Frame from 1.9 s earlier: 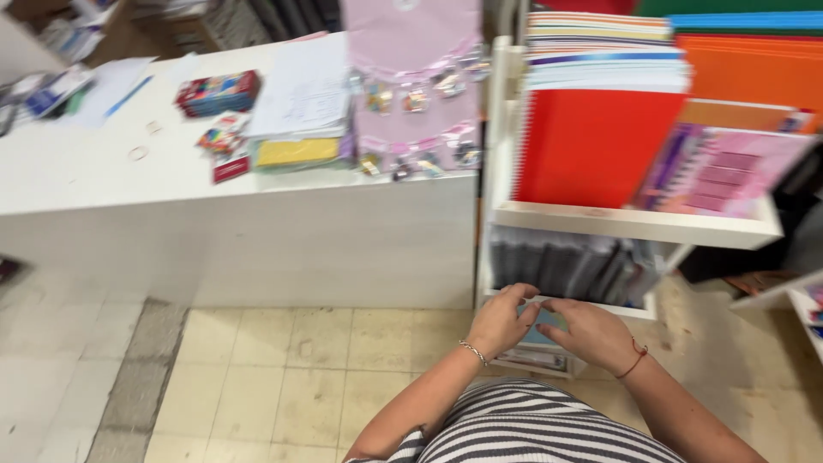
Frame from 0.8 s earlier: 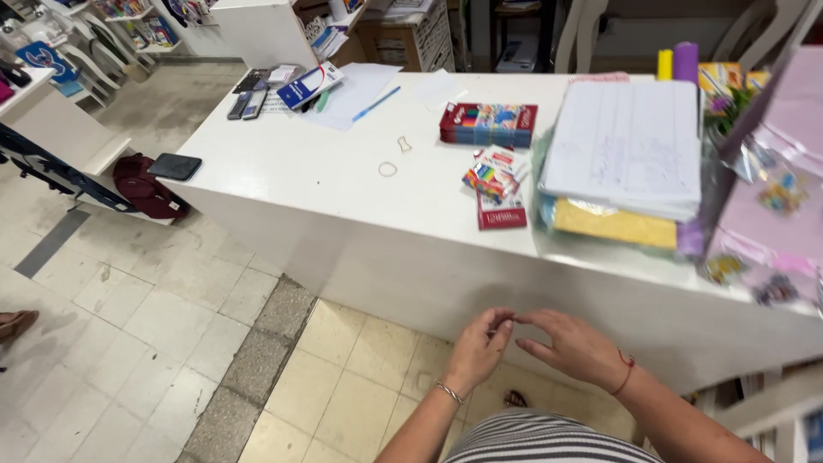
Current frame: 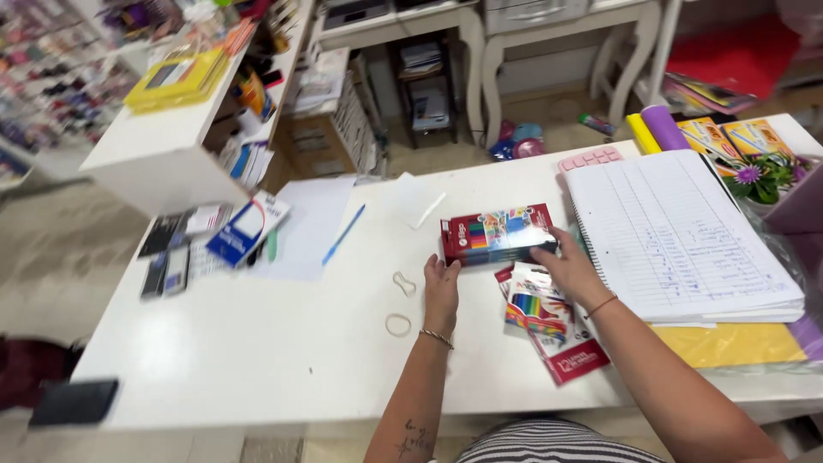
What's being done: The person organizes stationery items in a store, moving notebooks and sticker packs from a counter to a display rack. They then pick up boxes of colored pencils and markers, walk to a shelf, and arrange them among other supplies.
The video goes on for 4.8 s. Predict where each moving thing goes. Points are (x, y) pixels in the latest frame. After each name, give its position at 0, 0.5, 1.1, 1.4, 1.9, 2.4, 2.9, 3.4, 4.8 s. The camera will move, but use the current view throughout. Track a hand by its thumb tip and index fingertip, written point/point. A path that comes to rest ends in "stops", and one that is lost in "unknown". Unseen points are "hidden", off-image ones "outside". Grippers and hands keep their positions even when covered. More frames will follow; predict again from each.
stack of red Filgo colored pencil boxes: (498, 235) (486, 231) outside outside outside outside outside outside outside
left hand: (458, 261)/(433, 258) (441, 232)/(435, 232) (780, 447)/(755, 404) outside outside outside outside outside outside
right hand: (519, 259)/(540, 232) (513, 248)/(530, 222) outside outside outside outside outside outside outside

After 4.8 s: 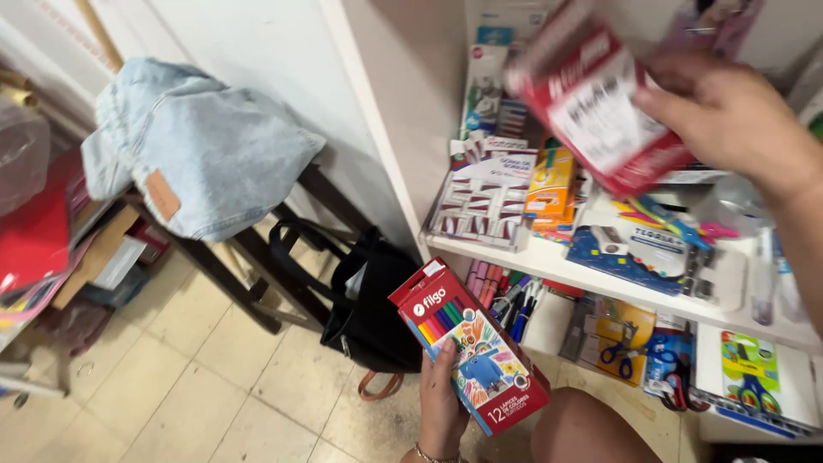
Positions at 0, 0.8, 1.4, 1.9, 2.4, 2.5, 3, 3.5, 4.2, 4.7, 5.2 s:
stack of red Filgo colored pencil boxes: (468, 347) (514, 378) (483, 370) (484, 370) (483, 366) (484, 368) (480, 369) stops
red and white Pinto graphite pencil box: (599, 105) (702, 218) (519, 292) (528, 320) (527, 319) (526, 319) (522, 318) stops
orange pencil boxes: (550, 188) (550, 188) (550, 188) (556, 161) (559, 153) (561, 151) (566, 147) (506, 217) (536, 245) stops
small white colored pencil pack: hidden hidden (588, 186) (588, 186) (588, 186) (588, 186) (588, 186) (588, 186) (564, 199) (509, 183) (503, 208)
left hand: (452, 343)/(453, 336) (497, 363)/(496, 353) (462, 366)/(472, 346) (460, 360)/(471, 341) (461, 358)/(469, 337) (460, 360)/(467, 339) (456, 362)/(463, 340) stops
right hand: (640, 95)/(637, 78) (747, 203)/(730, 190) (541, 279)/(524, 253) (539, 167)/(580, 152) (521, 186)/(571, 144) (521, 193)/(565, 142) (538, 193)/(563, 150) (521, 255)/(512, 208) (584, 185)/(562, 160) (519, 142)/(507, 138) (545, 181)/(551, 166)

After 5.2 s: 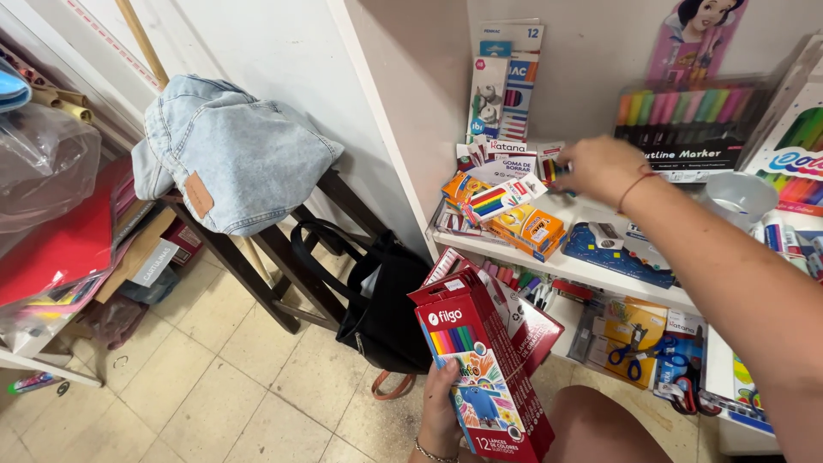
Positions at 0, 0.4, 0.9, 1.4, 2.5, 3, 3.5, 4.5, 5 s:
stack of red Filgo colored pencil boxes: (480, 370) (477, 372) (476, 371) (479, 371) (471, 388) (476, 387) (483, 380) (513, 385) (575, 359)
red and white Pinto graphite pencil box: (521, 318) (518, 319) (518, 318) (519, 317) (505, 323) (606, 223) (647, 79) (611, 227) (633, 234)
small white colored pencil pack: (552, 165) (551, 166) (498, 198) (520, 190) stops
small white colored pencil pack: (587, 165) (587, 165) (587, 165) (560, 160) (489, 187) stops
left hand: (457, 362)/(464, 341) (456, 364)/(464, 345) (454, 363)/(464, 343) (461, 365)/(469, 343) (453, 388)/(466, 353) (455, 381)/(469, 350) (461, 374)/(473, 352) (504, 372)/(499, 339) (538, 394)/(512, 311)
right hand: (550, 185)/(557, 171) (559, 191)/(565, 169) (549, 216)/(512, 205) (558, 189)/(548, 182) (509, 308)/(491, 260) (657, 237)/(640, 200) (665, 104)/(692, 77) (621, 220)/(624, 207) (590, 326)/(571, 290)

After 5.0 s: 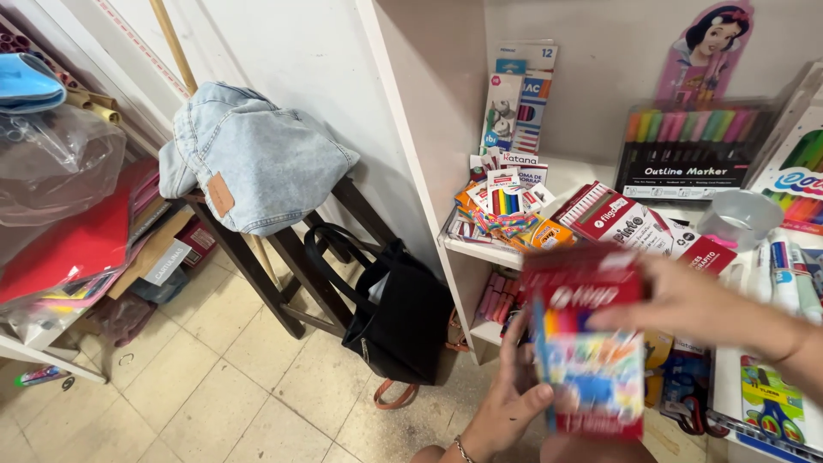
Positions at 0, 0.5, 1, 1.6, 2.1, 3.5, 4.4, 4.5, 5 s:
stack of red Filgo colored pencil boxes: (585, 345) (617, 84) (579, 118) (585, 133) (601, 39) stops
Penmac colored pencil boxes: (532, 99) (532, 99) (532, 99) (532, 99) (528, 85) (579, 119) (581, 104) stops
narrow white pencil box with blue tab: (502, 109) (502, 109) (502, 109) (502, 109) (498, 90) (487, 104) (477, 99) stops
left hand: (547, 389)/(523, 313) (559, 378)/(559, 353) (549, 378)/(559, 370) (583, 303)/(587, 290) (508, 137)/(508, 106) (543, 150)/(502, 131) (507, 151)/(488, 122) (477, 128)/(463, 92) (479, 132)/(477, 82)
right hand: (598, 327)/(580, 294) (621, 89)/(640, 26) (578, 108)/(605, 57) (573, 66)/(568, 60) (508, 125)/(531, 109) (592, 136)/(618, 105) (481, 112)/(491, 88) (484, 115)/(487, 93) (552, 186)/(573, 179)

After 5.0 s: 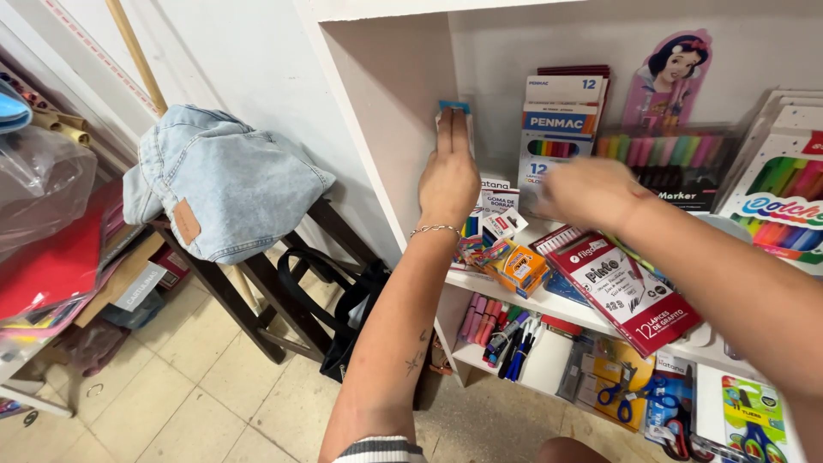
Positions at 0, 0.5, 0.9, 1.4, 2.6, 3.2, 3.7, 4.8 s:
red and white Pinto graphite pencil box: (613, 287) (624, 295) (619, 287) (631, 234) (479, 137) (475, 108) stops
narrow white pencil box with blue tab: (455, 129) (454, 130) (454, 131) (455, 129) (449, 125) (447, 126) (445, 141) (410, 115)
left hand: (460, 159)/(456, 112) (464, 159)/(456, 114) (464, 160)/(456, 115) (460, 168)/(457, 114) (456, 163)/(452, 112) (455, 159)/(451, 113) (441, 191)/(441, 149) (338, 343)/(334, 318)
right hand: (532, 213)/(553, 206) (550, 270)/(586, 222) (562, 265)/(572, 203) (602, 164)/(588, 134) (501, 79)/(496, 75) (488, 131)/(467, 120) (444, 157)/(459, 123) (391, 330)/(381, 322)

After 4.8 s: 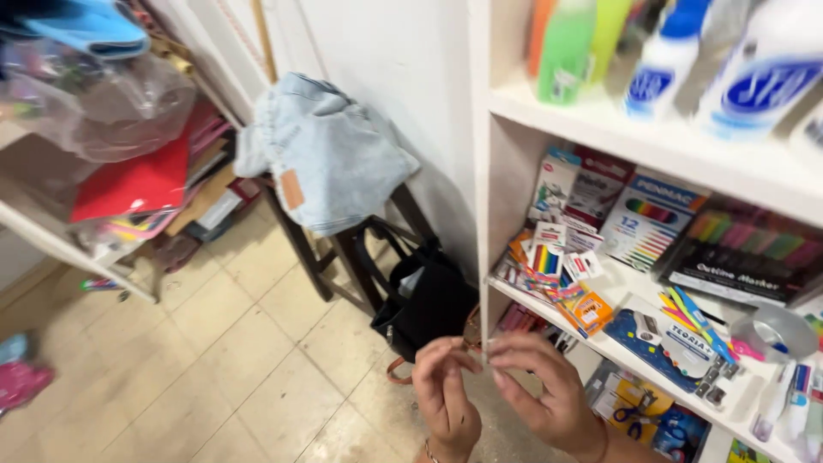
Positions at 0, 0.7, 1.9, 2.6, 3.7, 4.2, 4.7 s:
left hand: (447, 367)/(449, 349) outside unknown
right hand: (499, 375)/(490, 364) outside unknown

